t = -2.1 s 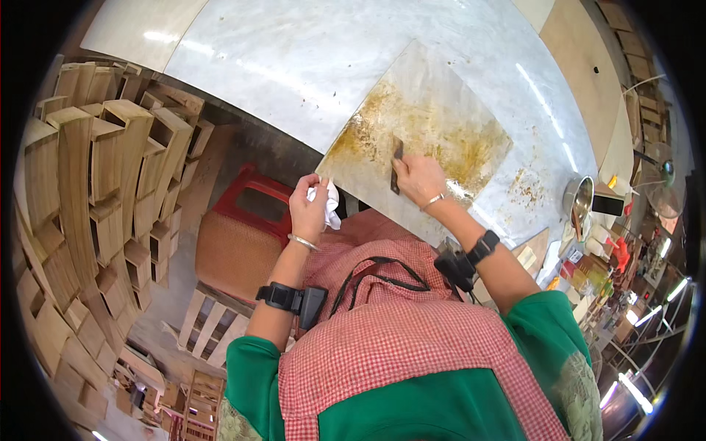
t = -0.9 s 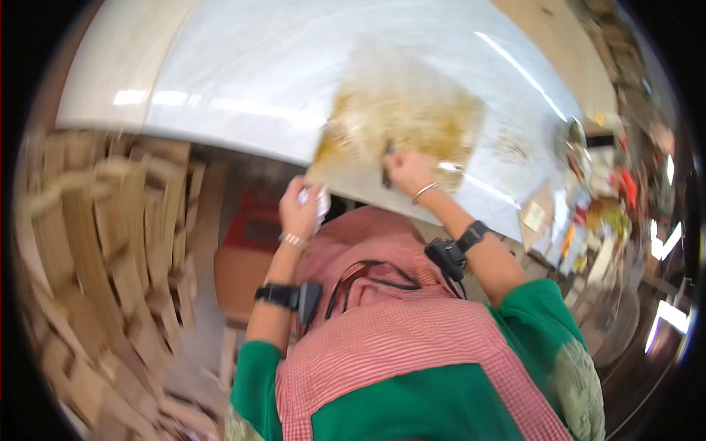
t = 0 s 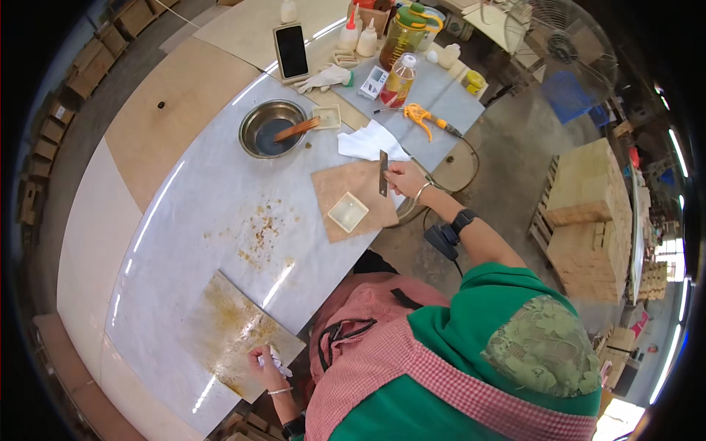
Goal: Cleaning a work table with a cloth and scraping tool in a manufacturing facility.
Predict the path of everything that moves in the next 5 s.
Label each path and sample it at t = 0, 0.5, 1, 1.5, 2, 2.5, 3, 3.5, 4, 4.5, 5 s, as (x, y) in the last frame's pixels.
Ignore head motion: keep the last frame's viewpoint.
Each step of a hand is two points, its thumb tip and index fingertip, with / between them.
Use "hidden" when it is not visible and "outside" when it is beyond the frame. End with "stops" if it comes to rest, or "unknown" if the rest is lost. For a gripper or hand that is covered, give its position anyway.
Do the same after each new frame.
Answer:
narrow dark metal scraper blade: (383, 173) (391, 171) (423, 150) stops
wide brown slotted scraper blade: hidden hidden hidden hidden hidden outside (305, 254) (305, 286) (335, 301) (313, 344) (299, 324)
crumpled white cloth: (277, 363) (308, 346) (322, 343) (345, 319) (348, 317) (350, 314) (353, 311) (322, 326) (355, 331) (338, 376) (275, 384)
left hand: (267, 347)/(266, 351) (295, 331)/(294, 335) (312, 329)/(308, 335) (341, 312)/(336, 319) (366, 320)/(361, 329) (371, 300)/(367, 310) (322, 310)/(323, 299) (286, 332)/(295, 320) (326, 322)/(335, 320) (316, 372)/(315, 367) (268, 365)/(245, 371)
right hand: (383, 174)/(389, 184) (392, 174)/(396, 175) (434, 107)/(437, 111) (395, 2)/(398, 3) (380, 11)/(381, 8) outside (323, 219)/(317, 218) (328, 272)/(321, 269) (367, 288)/(329, 285) (338, 343)/(302, 342) (305, 332)/(289, 314)

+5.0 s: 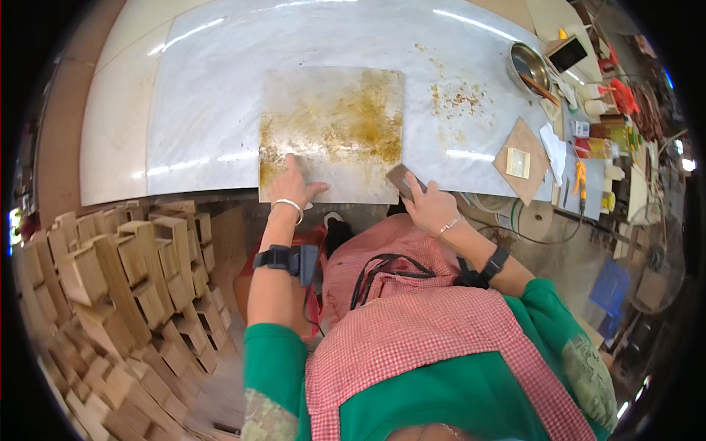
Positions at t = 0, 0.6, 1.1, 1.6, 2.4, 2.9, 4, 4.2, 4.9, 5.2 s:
wide brown slotted scraper blade: (407, 184) (398, 190) (398, 143) (402, 165) (350, 178) (293, 157) (339, 176) (312, 160) (327, 174) (318, 170)
crumpled white cloth: (307, 206) hidden hidden hidden (303, 226) (308, 208) (310, 215) stops
left hand: (325, 184)/(294, 166) (331, 187)/(304, 168) (334, 188)/(304, 161) (331, 190)/(303, 161) (287, 208)/(284, 213) (291, 191)/(297, 197) stops
right hand: (405, 195)/(408, 168) (395, 201)/(406, 177) (395, 169)/(408, 147) (401, 179)/(408, 154) (362, 195)/(343, 166) (302, 170)/(290, 142) (348, 195)/(330, 171) (316, 176)/(307, 153) (325, 187)/(318, 161) (320, 183)/(313, 159)

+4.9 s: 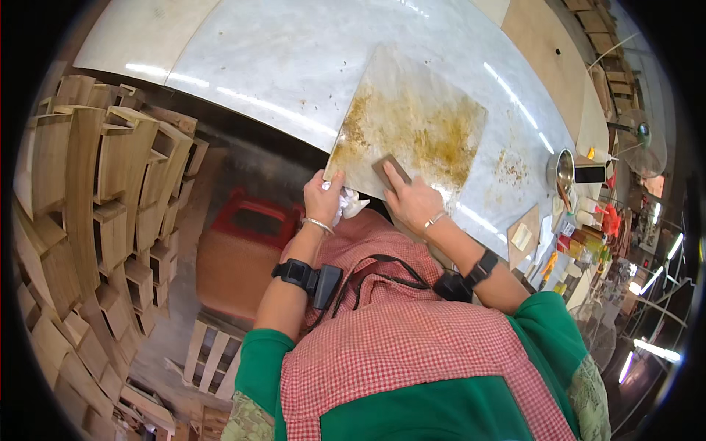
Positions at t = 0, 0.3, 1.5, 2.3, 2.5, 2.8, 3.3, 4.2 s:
wide brown slotted scraper blade: (392, 174) (384, 165) (352, 160) (353, 151) (347, 170) (349, 184) (342, 131) (348, 169)
crumpled white cloth: (349, 204) (346, 203) (362, 224) (357, 218) (354, 234) (352, 242) (341, 189) (342, 229)
left hand: (341, 171)/(342, 176) (340, 171)/(339, 178) (352, 174)/(360, 195) (349, 171)/(349, 181) (343, 187)/(349, 187) (344, 192)/(349, 205) (345, 140)/(355, 161) (347, 173)/(353, 192)
right hand: (384, 185)/(386, 156) (380, 179)/(382, 151) (356, 156)/(356, 139) (358, 146)/(357, 127) (351, 164)/(348, 147) (352, 178)/(349, 164) (351, 123)/(352, 107) (356, 154)/(355, 139)

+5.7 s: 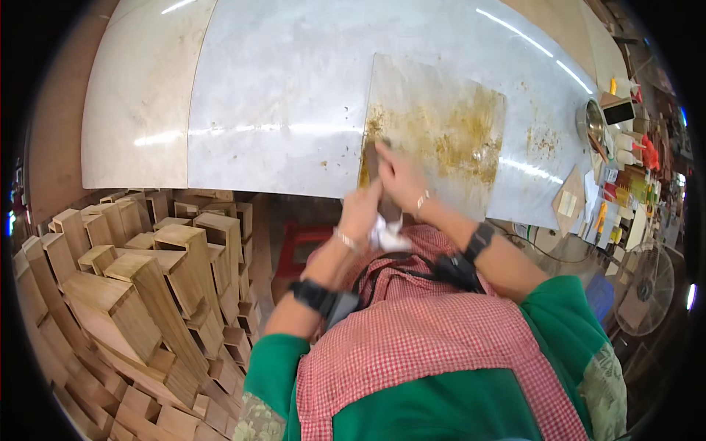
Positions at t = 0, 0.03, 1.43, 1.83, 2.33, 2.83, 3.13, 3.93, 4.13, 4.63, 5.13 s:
wide brown slotted scraper blade: (378, 172) (374, 164) (372, 204) (371, 179) (375, 188) (377, 201) (372, 179) (414, 184) (443, 200) (471, 225) (481, 213)
crumpled white cloth: (388, 236) (384, 224) (378, 264) (375, 236) (380, 251) (379, 262) (377, 245) (405, 239) (426, 251) (423, 164) (423, 164)
left hand: (379, 185)/(389, 196) (379, 177)/(389, 188) (374, 207)/(381, 225) (372, 196)/(376, 211) (378, 193)/(388, 204) (378, 200)/(384, 212) (377, 185)/(386, 195) (411, 186)/(417, 205) (441, 207)/(431, 225) (479, 207)/(477, 199) (519, 205)/(499, 205)
right hand: (383, 168)/(378, 152) (381, 159)/(377, 142) (376, 190)/(372, 172) (374, 177)/(371, 159) (379, 178)/(375, 160) (379, 182)/(374, 166) (381, 168)/(375, 152) (418, 188)/(418, 164) (451, 227)/(454, 201) (476, 236)/(474, 225) (481, 217)/(473, 215)

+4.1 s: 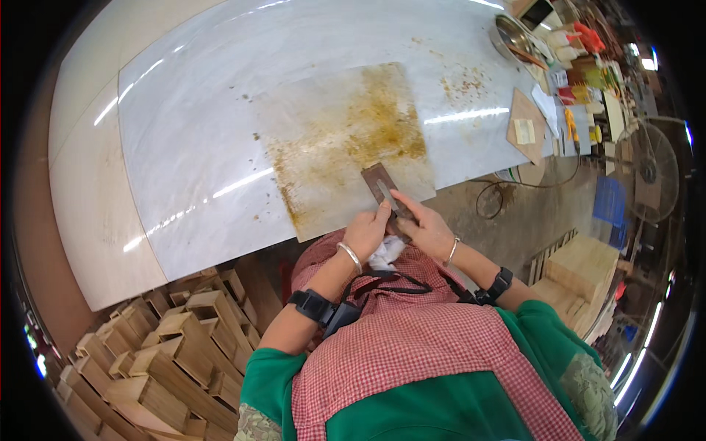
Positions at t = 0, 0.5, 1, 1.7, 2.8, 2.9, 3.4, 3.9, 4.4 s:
wide brown slotted scraper blade: (385, 195) (429, 204) (431, 189) (430, 187) (436, 192) (424, 162) (459, 189) (479, 151) (473, 117)
crumpled white cloth: (386, 252) (340, 175) stops
left hand: (386, 203)/(386, 223) (420, 187)/(413, 181) (466, 163)/(447, 172) (466, 165)/(450, 175) (455, 159)/(443, 164) (449, 132)/(437, 139) (491, 174)/(478, 179) (500, 131)/(488, 134) (497, 105)/(484, 108)
right hand: (402, 219)/(396, 191) (437, 213)/(433, 202) (434, 192)/(427, 193) (441, 188)/(432, 192) (436, 175)/(423, 173) (427, 148)/(417, 153) (469, 192)/(462, 204) (481, 139)/(474, 148) (479, 118)/(472, 129)

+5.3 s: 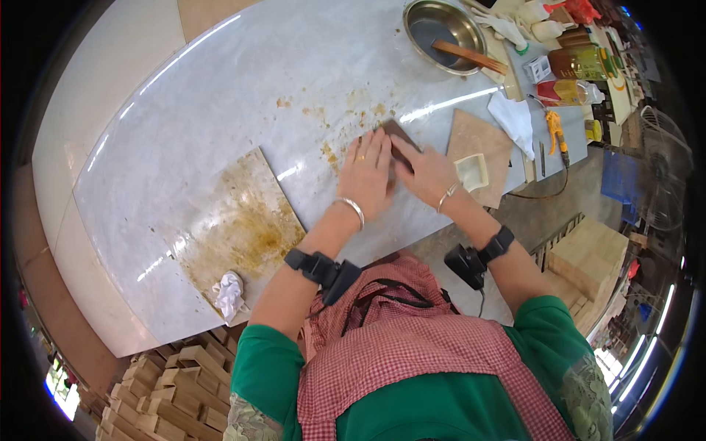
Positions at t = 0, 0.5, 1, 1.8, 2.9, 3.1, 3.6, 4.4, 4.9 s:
wide brown slotted scraper blade: (400, 148) (415, 174) (386, 141) (391, 179) (390, 148) (398, 157) (351, 155) (333, 157) (391, 201)
left hand: (388, 189)/(389, 147) (398, 209)/(396, 160) (381, 196)/(370, 144) (387, 221)/(375, 170) (388, 195)/(377, 147) (387, 196)/(376, 145) (350, 209)/(335, 156) (326, 190)/(323, 155) (372, 176)/(370, 187)
right hand: (401, 176)/(398, 147) (414, 190)/(410, 159) (393, 175)/(384, 138) (399, 206)/(386, 173) (397, 179)/(390, 143) (397, 182)/(390, 146) (359, 193)/(349, 155) (333, 188)/(326, 159) (400, 231)/(387, 202)

